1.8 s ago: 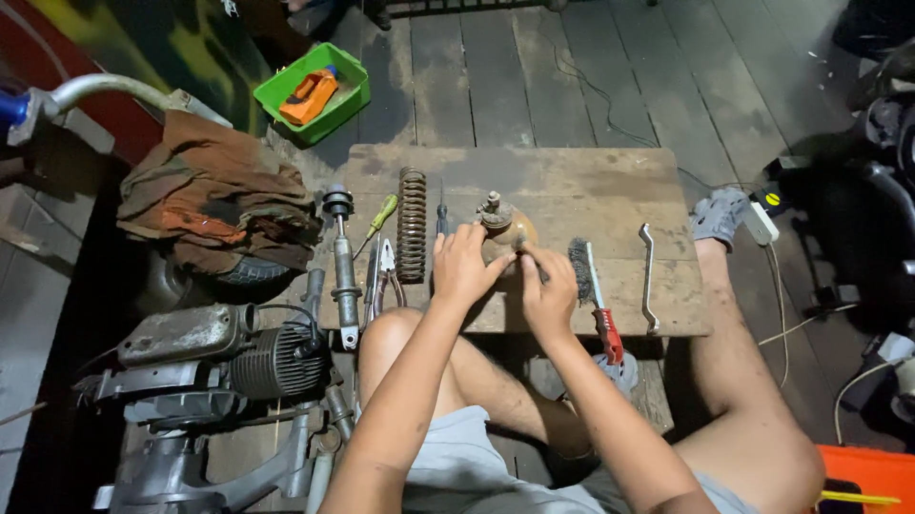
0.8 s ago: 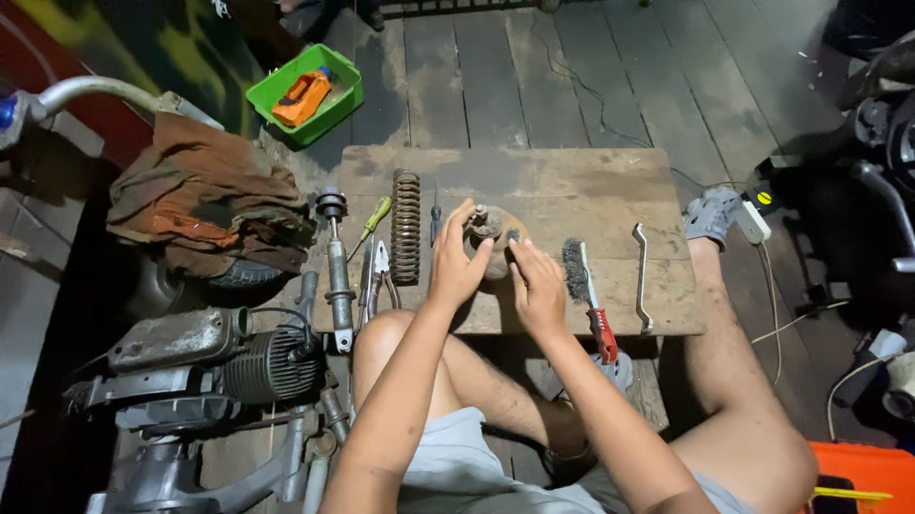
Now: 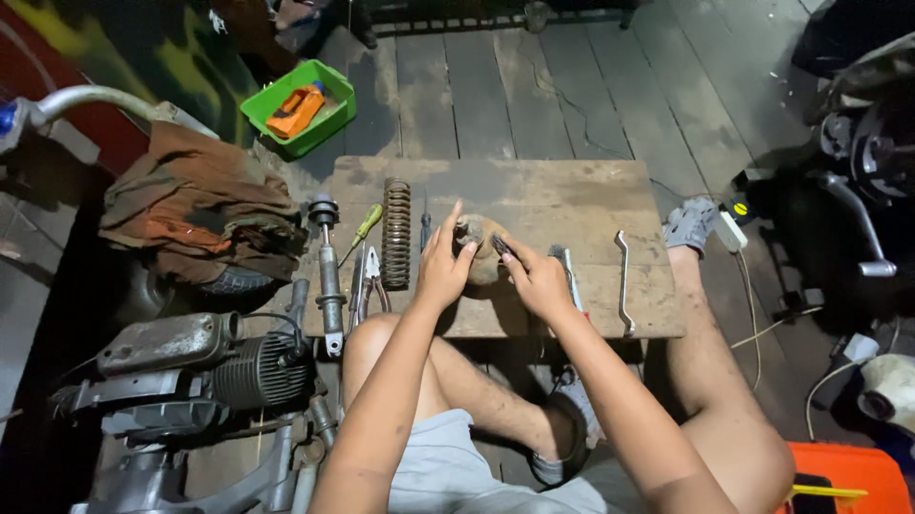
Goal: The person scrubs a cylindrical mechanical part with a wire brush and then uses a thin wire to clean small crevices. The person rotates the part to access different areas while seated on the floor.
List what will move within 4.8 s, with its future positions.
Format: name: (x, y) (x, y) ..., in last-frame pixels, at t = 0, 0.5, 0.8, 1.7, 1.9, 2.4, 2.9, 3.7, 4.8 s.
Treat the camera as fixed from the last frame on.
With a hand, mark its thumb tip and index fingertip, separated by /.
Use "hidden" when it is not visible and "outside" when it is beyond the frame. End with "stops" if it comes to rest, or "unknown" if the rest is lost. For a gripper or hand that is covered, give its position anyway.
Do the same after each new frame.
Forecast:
small dark wire brush: (508, 256) (514, 249) (518, 260) (504, 272) (519, 265) (502, 268) (511, 267) (488, 278) (495, 271)
left hand: (472, 243)/(461, 204) (484, 249)/(474, 215) (495, 252)/(484, 219) (494, 248)/(482, 217) (493, 246)/(479, 216) (495, 245)/(475, 217) (496, 243)/(470, 218) (492, 245)/(464, 221) (488, 242)/(461, 220)
right hand: (509, 260)/(504, 244) (518, 254)/(510, 238) (517, 270)/(518, 250) (499, 277)/(500, 268) (518, 270)/(521, 255) (500, 271)/(501, 265) (510, 271)/(512, 261) (482, 282)/(488, 285) (491, 275)/(491, 266)

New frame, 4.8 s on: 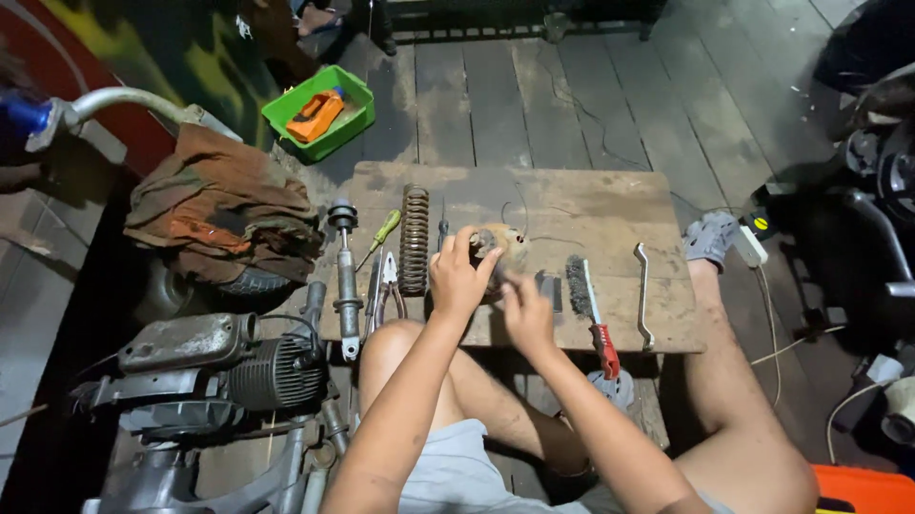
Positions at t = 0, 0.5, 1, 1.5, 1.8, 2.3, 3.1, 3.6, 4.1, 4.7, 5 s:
small dark wire brush: (506, 283) (529, 261) (510, 277) (525, 258) (516, 257) (515, 263) (526, 255) (521, 258) (525, 263) (521, 259) (515, 266)
left hand: (501, 254)/(474, 231) (501, 257)/(478, 233) (501, 257)/(481, 231) (496, 258)/(478, 229) (498, 257)/(485, 228) (501, 255)/(486, 224) (503, 259)/(498, 227) (504, 267)/(493, 229) (504, 264)/(495, 233) (505, 258)/(496, 225) (504, 254)/(487, 222)
right hand: (502, 287)/(502, 278) (527, 268)/(528, 262) (503, 282)/(514, 289) (521, 261)/(528, 266) (513, 265)/(520, 265) (513, 271)/(515, 266) (523, 263)/(521, 256) (519, 266)/(517, 258) (521, 271)/(521, 264) (518, 266)/(521, 257) (510, 276)/(513, 263)

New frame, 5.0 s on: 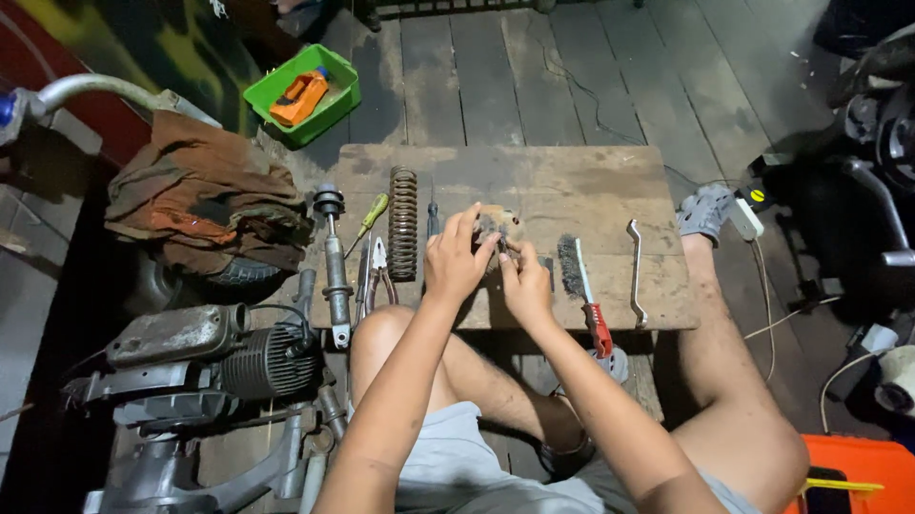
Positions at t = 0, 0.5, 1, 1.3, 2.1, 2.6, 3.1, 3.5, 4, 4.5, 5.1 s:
round tan metal housing with stud and wire: (495, 231) (490, 229) (488, 230) (489, 232) (482, 234) (481, 234) (482, 236) (484, 239) (501, 254) (505, 261) (506, 265)
small dark wire brush: (509, 250) (509, 254) (500, 261) (512, 254) (498, 257) (489, 269) (508, 267) (509, 279) (517, 281) (514, 288) (531, 288)
left hand: (497, 239)/(479, 206) (485, 245)/(490, 215) (489, 239)/(485, 215) (504, 248)/(490, 231) (483, 237)/(463, 227) (489, 236)/(461, 234) (488, 243)/(462, 232) (498, 246)/(483, 223) (509, 247)/(492, 232) (516, 252)/(486, 244) (518, 253)/(488, 245)
right hand: (504, 260)/(507, 247) (507, 265)/(505, 254) (496, 267)/(498, 264) (508, 259)/(508, 252) (497, 260)/(495, 250) (488, 273)/(486, 264) (514, 275)/(510, 268) (509, 289)/(512, 271) (516, 293)/(519, 278) (515, 296)/(517, 283) (531, 293)/(535, 280)

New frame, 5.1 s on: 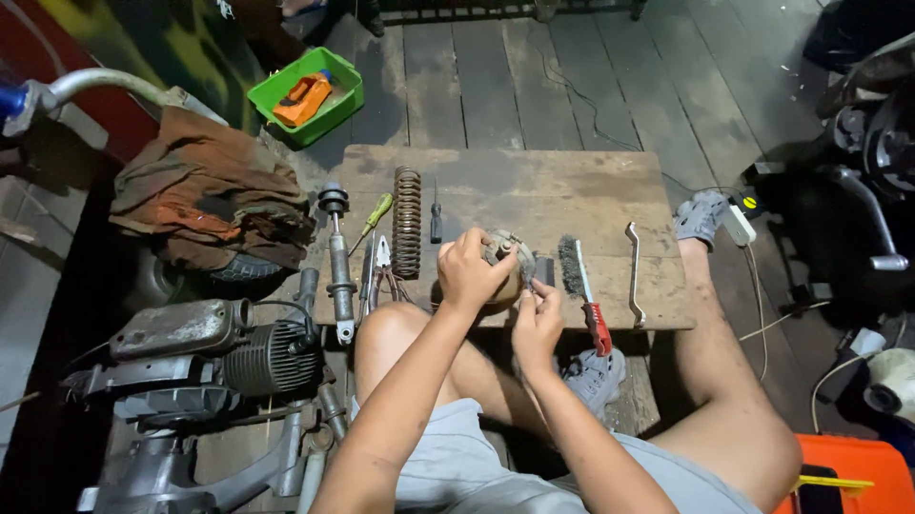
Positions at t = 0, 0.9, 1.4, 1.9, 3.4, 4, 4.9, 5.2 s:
small dark wire brush: (528, 287) (517, 286) (511, 288) (508, 291) (508, 293) (520, 283) (515, 281) (504, 301)
right hand: (528, 292)/(531, 280) (518, 292)/(518, 280) (512, 294)/(512, 284) (513, 295)/(508, 289) (515, 296)/(499, 304) (524, 283)/(507, 292) (524, 285)/(508, 296) (514, 303)/(497, 315)

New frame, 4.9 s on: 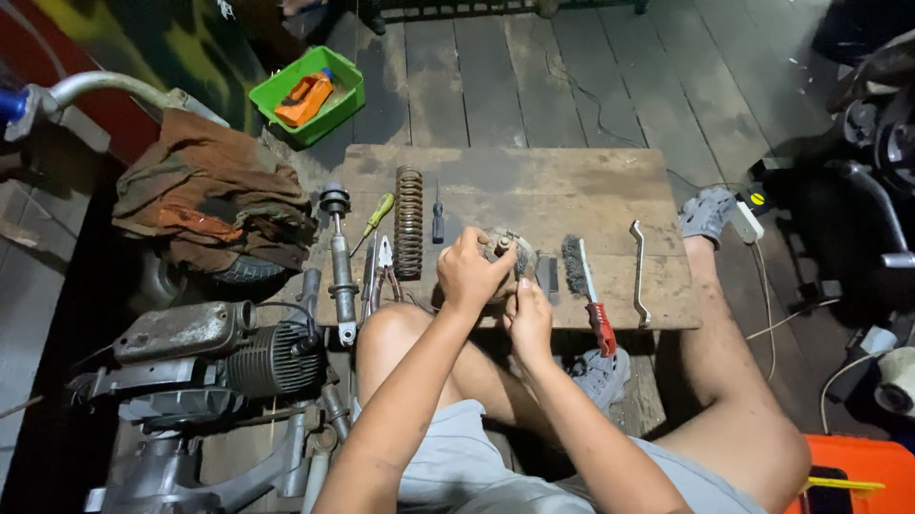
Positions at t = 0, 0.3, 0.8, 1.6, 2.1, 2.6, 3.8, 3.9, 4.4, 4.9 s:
small dark wire brush: (520, 278) (509, 298) (517, 292) (509, 292) (512, 294) (528, 291) (510, 284) (522, 270) (515, 280) (502, 299)
left hand: (511, 251)/(484, 244) (509, 249)/(481, 243) (503, 244)/(476, 239) (512, 248)/(484, 241) (506, 245)/(481, 239) (514, 249)/(486, 243) (497, 240)/(469, 238) (497, 240)/(470, 238) (505, 244)/(477, 241) (506, 245)/(476, 240)
right hand: (529, 282)/(513, 293) (520, 300)/(502, 312) (526, 297)/(508, 307) (517, 294)/(503, 308) (521, 299)/(507, 314) (536, 293)/(519, 306) (518, 287)/(503, 301) (532, 272)/(516, 284) (516, 280)/(509, 299) (509, 299)/(498, 317)

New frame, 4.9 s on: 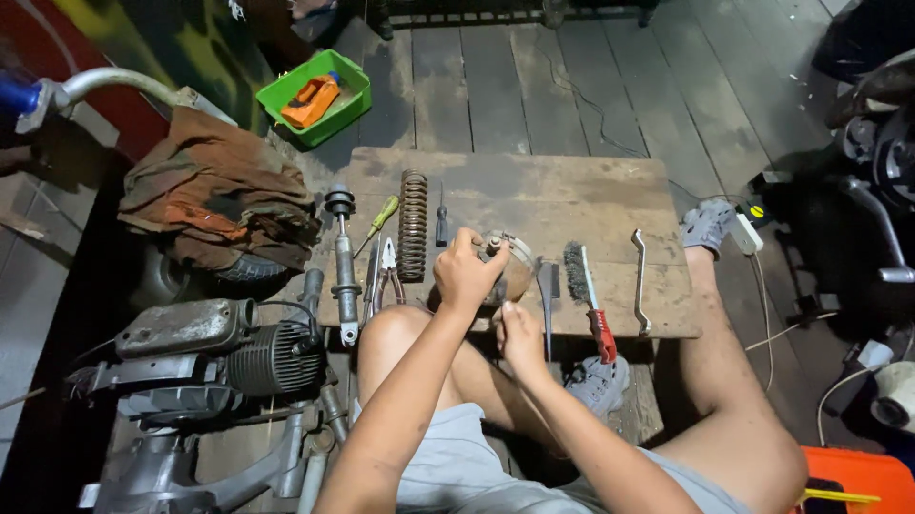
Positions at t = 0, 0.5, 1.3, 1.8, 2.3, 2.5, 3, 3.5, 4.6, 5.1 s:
small dark wire brush: (502, 304) (503, 298) (502, 300) (514, 294) (523, 280) (504, 299) (507, 298) (523, 276) (504, 289) (505, 292)
right hand: (509, 304)/(498, 322) (510, 300)/(497, 317) (508, 299)/(496, 317) (525, 297)/(509, 310) (529, 280)/(515, 297) (509, 300)/(498, 317) (513, 303)/(500, 321) (529, 279)/(513, 295) (508, 290)/(498, 306) (511, 294)/(504, 317)

